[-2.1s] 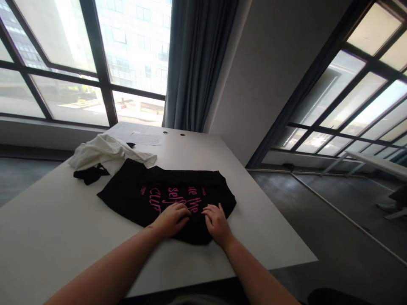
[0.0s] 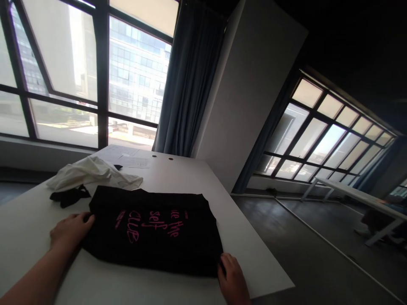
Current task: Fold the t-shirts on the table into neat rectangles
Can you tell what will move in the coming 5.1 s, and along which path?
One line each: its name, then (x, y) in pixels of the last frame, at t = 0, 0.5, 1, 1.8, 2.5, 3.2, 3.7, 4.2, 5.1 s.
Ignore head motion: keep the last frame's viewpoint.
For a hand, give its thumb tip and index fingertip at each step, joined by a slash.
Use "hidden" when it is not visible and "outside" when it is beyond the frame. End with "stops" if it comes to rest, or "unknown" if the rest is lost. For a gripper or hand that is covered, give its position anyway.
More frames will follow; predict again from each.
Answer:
left hand: (92, 214)/(87, 216) (96, 214)/(91, 217) (90, 215)/(87, 217) (86, 215)/(82, 214) (86, 214)/(82, 213) (95, 215)/(91, 208) (95, 217)/(94, 214) (96, 218)/(94, 218) (96, 218)/(94, 219)

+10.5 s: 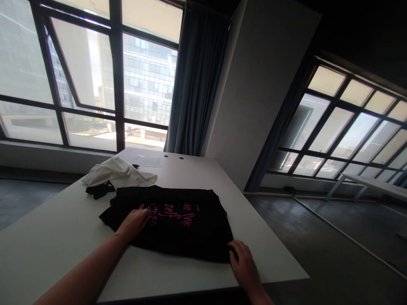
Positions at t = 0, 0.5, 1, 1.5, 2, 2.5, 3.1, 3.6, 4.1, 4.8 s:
black t-shirt with pink lettering: (170, 221) (167, 219) (165, 219) (163, 217) (156, 214) (160, 205) (157, 207) stops
left hand: (150, 215)/(149, 217) (144, 209)/(142, 212) (165, 234)/(174, 220) (178, 214)/(180, 211) (187, 229)/(193, 227) (181, 214)/(176, 195) (175, 207)/(172, 199) (169, 202)/(169, 195) (163, 195)/(161, 192) (177, 206)/(175, 202)
right hand: (232, 251)/(227, 245) (211, 245)/(208, 226) (206, 256)/(204, 250) (194, 265)/(191, 263) (206, 213)/(195, 215) (187, 198)/(187, 196) (188, 210)/(185, 200) (192, 216)/(190, 200) (191, 206)/(188, 199) (187, 213)/(186, 201)

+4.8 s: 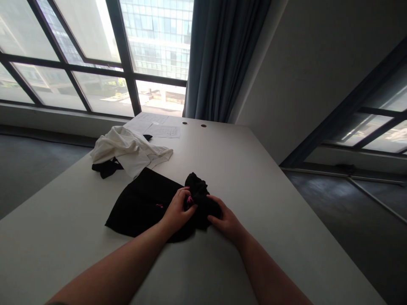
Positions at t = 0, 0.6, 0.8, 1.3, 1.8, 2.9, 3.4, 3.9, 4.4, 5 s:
black t-shirt with pink lettering: (165, 205) (168, 197) (163, 196) (114, 98) (122, 153) stops
left hand: (194, 205)/(192, 198) (170, 184)/(162, 174) (162, 180)/(161, 171) (129, 45)/(110, 20) (137, 159)/(126, 145) (165, 170)/(164, 159) (161, 158)/(157, 153) (164, 157)/(157, 152) (168, 168)/(163, 161) (175, 198)/(176, 186)
right hand: (209, 217)/(208, 197) (218, 203)/(221, 197) (222, 200)/(221, 194) (218, 204)/(214, 203) (213, 208)/(209, 208) (212, 213)/(206, 209) (211, 213)/(206, 210) (211, 213)/(207, 210) (210, 214)/(205, 210) (208, 209)/(206, 196)

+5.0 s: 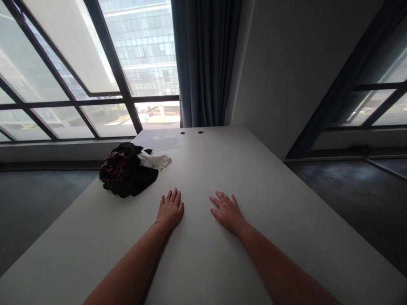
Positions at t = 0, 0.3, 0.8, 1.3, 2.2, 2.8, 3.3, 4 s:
left hand: (181, 204)/(181, 192) (190, 208)/(187, 195) (201, 192)/(202, 183) (205, 200)/(202, 188) (189, 209)/(187, 196) (190, 209)/(189, 197) unknown
right hand: (213, 210)/(210, 197) (208, 205)/(210, 191) (211, 197)/(213, 186) (216, 197)/(215, 187) (212, 203)/(211, 192) stops

